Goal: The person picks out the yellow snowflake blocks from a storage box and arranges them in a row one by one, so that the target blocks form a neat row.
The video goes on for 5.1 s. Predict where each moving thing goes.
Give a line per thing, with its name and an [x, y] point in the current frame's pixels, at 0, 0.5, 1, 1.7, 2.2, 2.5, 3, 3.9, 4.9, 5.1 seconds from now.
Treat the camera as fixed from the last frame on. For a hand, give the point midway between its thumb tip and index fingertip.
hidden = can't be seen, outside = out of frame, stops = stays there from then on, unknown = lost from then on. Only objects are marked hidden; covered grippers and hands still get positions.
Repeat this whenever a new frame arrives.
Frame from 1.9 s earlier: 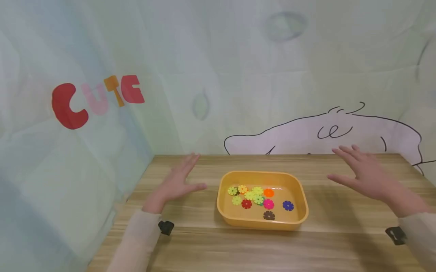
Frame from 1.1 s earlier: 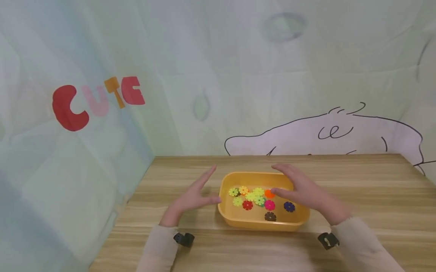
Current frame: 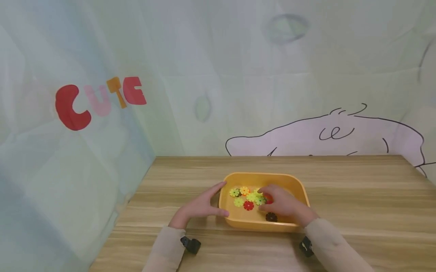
yellow snowflake block: [260, 200] [260, 200] [260, 201] [261, 199] [281, 175] [297, 164] [301, 170] [304, 179] stops
right hand: [250, 200] [249, 201] [250, 202] [250, 201] [270, 177] [286, 165] [291, 169] [294, 179] [292, 165] [285, 159]

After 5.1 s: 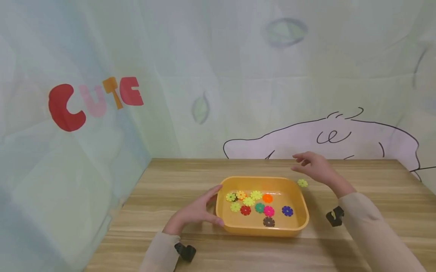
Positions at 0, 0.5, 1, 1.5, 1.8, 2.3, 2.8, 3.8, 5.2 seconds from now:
yellow snowflake block: [249, 201] [249, 201] [249, 201] [249, 201] [249, 201] [248, 201] [249, 201] [248, 195] [311, 172]
right hand: [282, 162] [260, 174] [243, 190] [238, 195] [237, 199] [237, 202] [238, 203] [238, 194] [300, 171]

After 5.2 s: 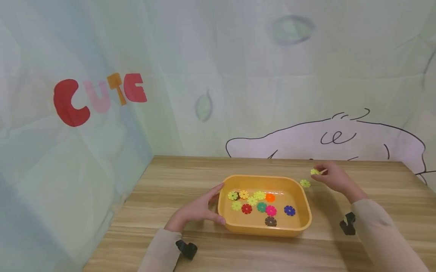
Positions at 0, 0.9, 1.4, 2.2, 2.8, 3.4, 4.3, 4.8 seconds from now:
yellow snowflake block: [315, 172] [315, 182] stops
right hand: [303, 171] [306, 182] [304, 183] [292, 161] [255, 156] [240, 170] [228, 198] [227, 202]

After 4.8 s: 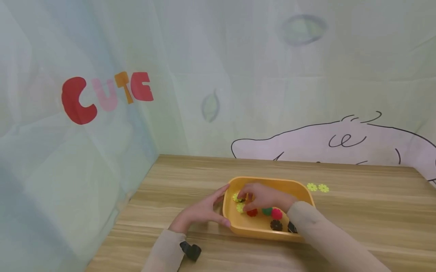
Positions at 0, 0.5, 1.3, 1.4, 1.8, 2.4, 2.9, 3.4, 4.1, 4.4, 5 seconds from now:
yellow snowflake block: [240, 208] [241, 207] [241, 208] [241, 208] [241, 207] [242, 207] [242, 206] [240, 201] [260, 175] [288, 165] [326, 169]
right hand: [232, 203] [230, 206] [231, 208] [232, 207] [232, 207] [232, 207] [232, 207] [232, 202] [250, 177] [278, 167] [314, 170]

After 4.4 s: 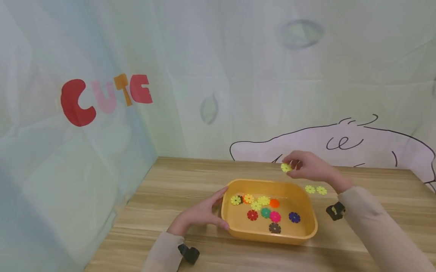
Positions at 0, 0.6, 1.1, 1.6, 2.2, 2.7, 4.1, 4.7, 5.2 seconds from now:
yellow snowflake block: [286, 167] [324, 170] [334, 179] [333, 187] [332, 189] [332, 190] hidden [334, 192] [334, 192]
right hand: [276, 169] [312, 172] [321, 180] [322, 187] [323, 190] [322, 190] [261, 159] [229, 186] [225, 198]

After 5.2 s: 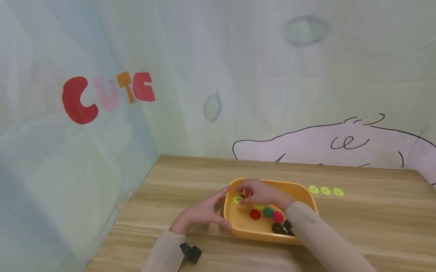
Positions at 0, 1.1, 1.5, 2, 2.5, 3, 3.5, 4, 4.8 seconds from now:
yellow snowflake block: [238, 199] [239, 202] [238, 201] [250, 180] [296, 168] [340, 172] [351, 184] [351, 191] [350, 193]
right hand: [229, 197] [228, 203] [226, 202] [238, 182] [283, 170] [324, 172] [337, 183] [339, 190] [338, 187]

